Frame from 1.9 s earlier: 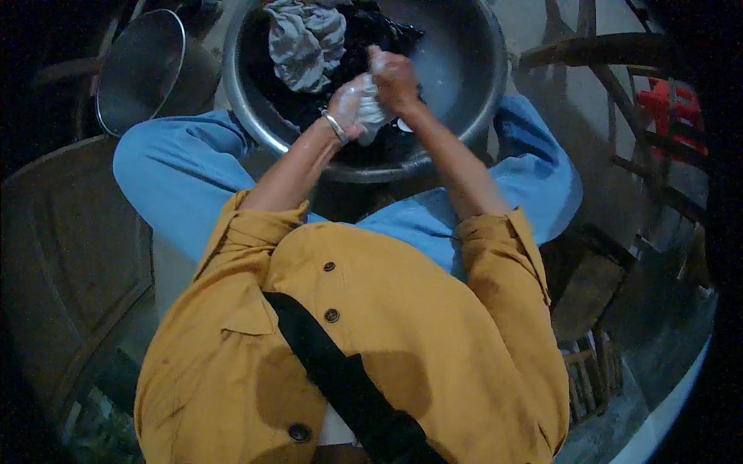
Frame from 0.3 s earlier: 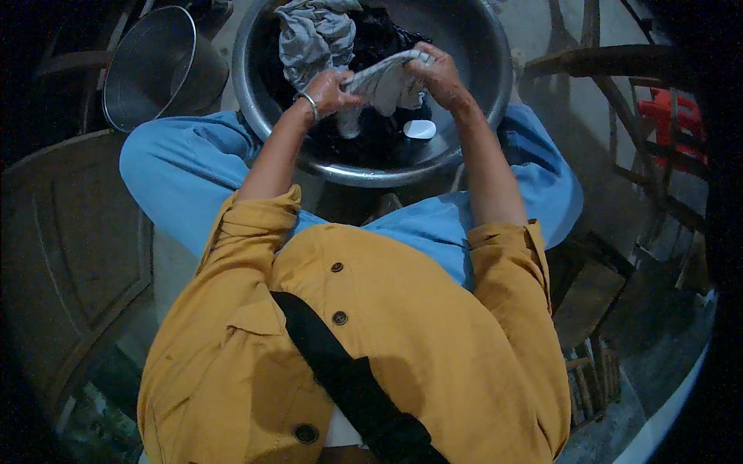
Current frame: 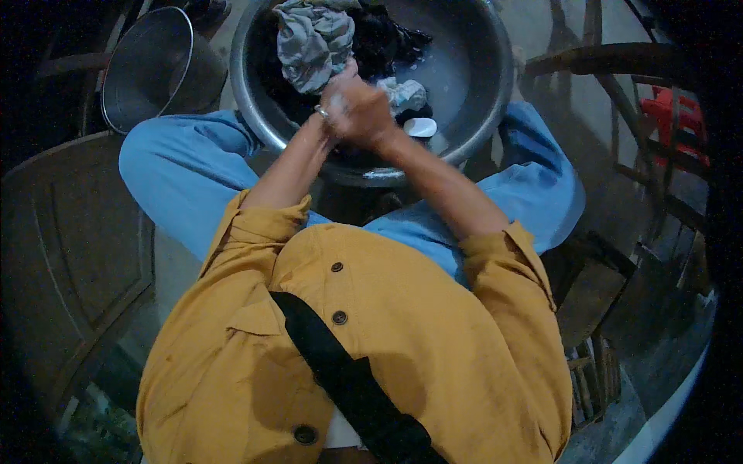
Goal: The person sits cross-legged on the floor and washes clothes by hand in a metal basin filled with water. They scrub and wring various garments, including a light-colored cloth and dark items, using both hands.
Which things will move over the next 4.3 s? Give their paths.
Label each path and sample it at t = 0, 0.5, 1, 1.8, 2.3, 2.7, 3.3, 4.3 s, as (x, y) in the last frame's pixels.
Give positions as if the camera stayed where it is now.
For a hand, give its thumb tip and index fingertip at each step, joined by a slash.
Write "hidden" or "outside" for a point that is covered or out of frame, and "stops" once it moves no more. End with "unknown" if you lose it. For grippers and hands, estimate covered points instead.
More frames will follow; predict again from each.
small white cloth: (397, 95) (386, 105) (409, 92) (388, 75) (384, 75) (397, 91) (390, 114) (386, 110)
left hand: (366, 67)/(378, 70) (391, 87)/(389, 90) (371, 64)/(386, 82) (375, 80)/(374, 76) (386, 77)/(398, 82) (379, 62)/(385, 76) (395, 71)/(411, 86) (386, 65)/(399, 74)
right hand: (350, 90)/(352, 88) (400, 61)/(401, 69) (350, 84)/(356, 83) (399, 61)/(395, 54) (368, 83)/(380, 84) (416, 54)/(408, 56) (385, 61)/(389, 73) (375, 62)/(380, 67)

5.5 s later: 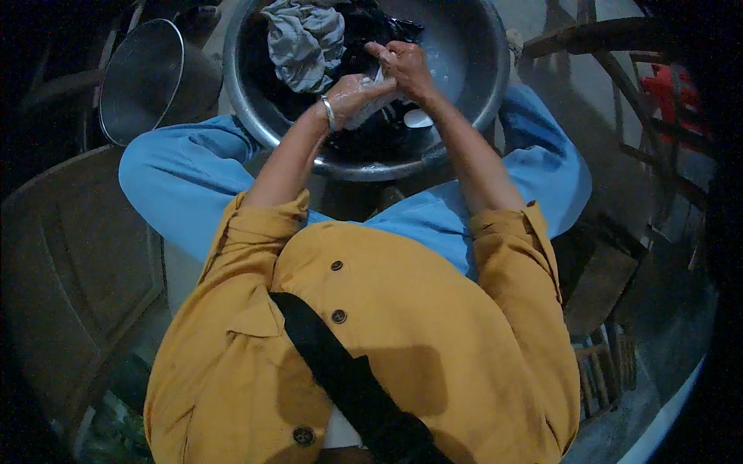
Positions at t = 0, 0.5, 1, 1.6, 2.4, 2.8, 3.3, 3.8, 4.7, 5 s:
small white cloth: (371, 95) (346, 93) (374, 103) (381, 81) (362, 96) (400, 92) (371, 85) (381, 104) (384, 110) (371, 87)
left hand: (380, 85)/(378, 91) (339, 55)/(354, 57) (366, 61)/(375, 72) (335, 53)/(356, 62) (336, 59)/(348, 66) (366, 67)/(386, 83) (332, 54)/(342, 57) (376, 64)/(391, 77) (380, 58)/(400, 75) (363, 50)/(370, 52)
right hand: (367, 60)/(377, 62) (342, 69)/(344, 67) (357, 51)/(366, 61) (330, 77)/(332, 68) (367, 66)/(363, 71) (354, 79)/(357, 70) (374, 48)/(374, 55) (368, 63)/(374, 49) (368, 52)/(377, 43) (380, 75)/(388, 74)

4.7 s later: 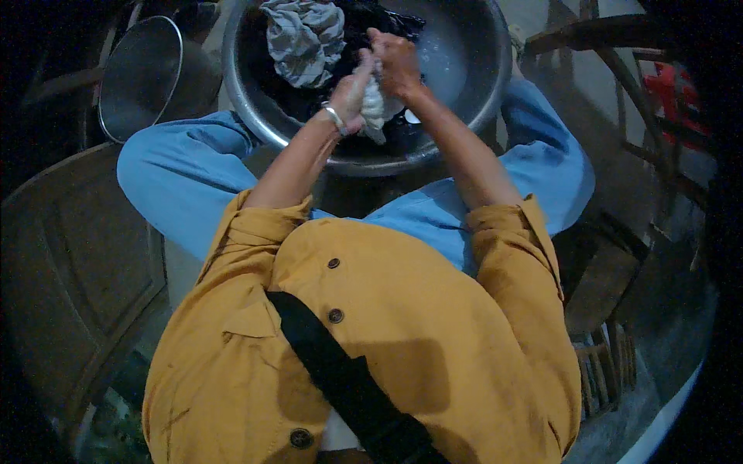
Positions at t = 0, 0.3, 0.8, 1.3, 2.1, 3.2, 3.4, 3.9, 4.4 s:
small white cloth: (373, 107) (359, 84) (367, 102) (356, 80) (364, 96) (374, 60) (379, 84) (379, 59) (403, 71)
left hand: (368, 55)/(388, 72) (350, 49)/(358, 50) (360, 64)/(374, 67) (327, 34)/(352, 44) (358, 65)/(372, 67) (359, 60)/(381, 65) (379, 59)/(395, 65) (354, 53)/(374, 62) (387, 50)/(405, 58)
right hand: (356, 50)/(365, 41) (368, 72)/(377, 72) (351, 52)/(359, 57) (377, 81)/(382, 80) (345, 82)/(356, 76) (332, 89)/(339, 85) (376, 50)/(379, 51) (378, 75)/(384, 59) (410, 50)/(420, 49)

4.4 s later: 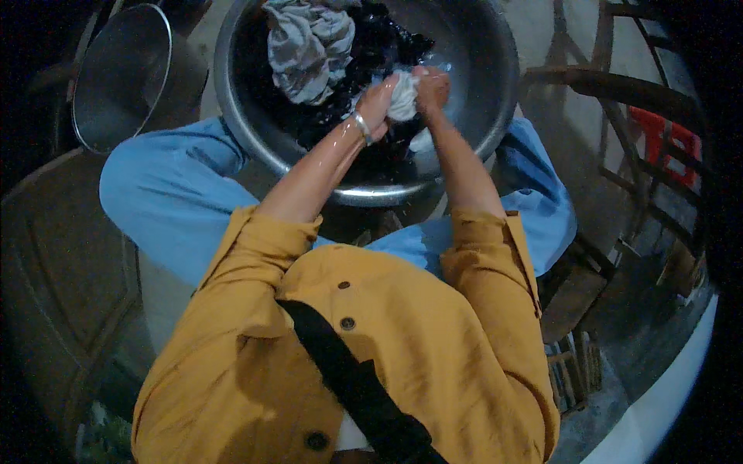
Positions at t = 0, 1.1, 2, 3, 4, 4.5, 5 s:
small white cloth: (402, 96) (401, 89) (391, 98) (379, 89) (383, 106) stops
left hand: (393, 76)/(408, 85) (368, 67)/(385, 80) (381, 70)/(399, 84) (369, 84)/(375, 87) (382, 75)/(391, 73) (368, 71)/(377, 81) (374, 72)/(382, 77)
right hand: (411, 74)/(420, 73) (424, 72)/(433, 64) (400, 69)/(404, 76) (357, 79)/(359, 78) (406, 93)/(403, 82) (412, 89)/(407, 83) (405, 91)/(401, 80)

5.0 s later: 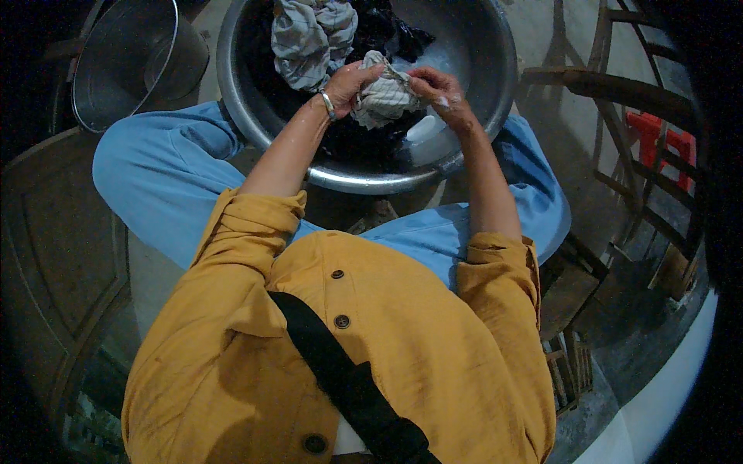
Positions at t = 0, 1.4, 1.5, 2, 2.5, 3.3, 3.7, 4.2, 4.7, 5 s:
small white cloth: (384, 93) (391, 95) (391, 94) (388, 100) (396, 107) (393, 97) (376, 107) (390, 113) (384, 103) (385, 106)
left hand: (378, 64)/(385, 70) (370, 57)/(367, 78) (369, 58)/(363, 75) (357, 54)/(362, 66) (391, 68)/(391, 79) (401, 68)/(396, 75) (395, 77)/(390, 83) (377, 105)/(377, 105) (371, 74)/(381, 76) (372, 69)/(382, 76)
right hand: (409, 84)/(405, 74) (427, 66)/(420, 76) (429, 66)/(421, 75) (409, 71)/(406, 69) (413, 68)/(416, 73) (422, 74)/(420, 72) (397, 126)/(394, 106) (426, 85)/(415, 92) (435, 70)/(421, 75) (406, 67)/(398, 73)

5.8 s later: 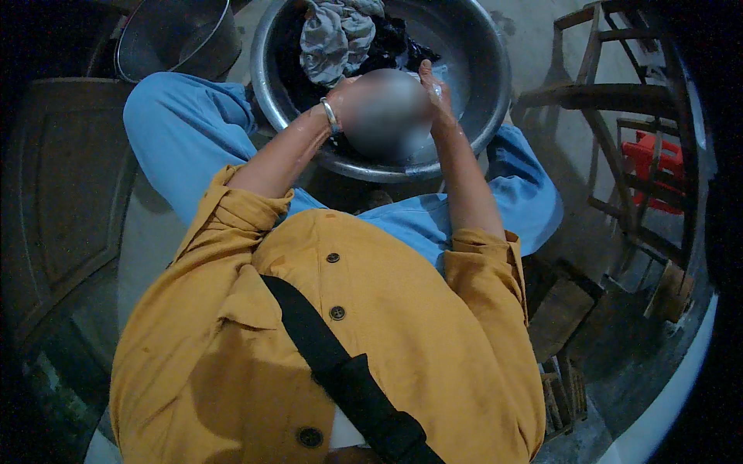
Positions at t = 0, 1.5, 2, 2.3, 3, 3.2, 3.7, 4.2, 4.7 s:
small white cloth: (397, 111) (402, 113) (391, 114) (366, 100) (383, 114) (408, 117) (386, 91) (400, 106) (374, 108)
left hand: (379, 78)/(388, 88) (380, 73)/(389, 91) (396, 93)/(395, 106) (365, 63)/(373, 68) (372, 82)/(383, 95) (381, 86)/(391, 97) (373, 72)/(382, 78) (377, 86)/(383, 99) (366, 72)/(376, 80)
right hand: (426, 62)/(410, 84) (378, 70)/(381, 81) (405, 62)/(404, 85) (374, 115)/(371, 103) (361, 82)/(368, 82) (372, 73)/(375, 83) (404, 64)/(396, 72) (364, 78)/(370, 86) (390, 94)/(394, 90)

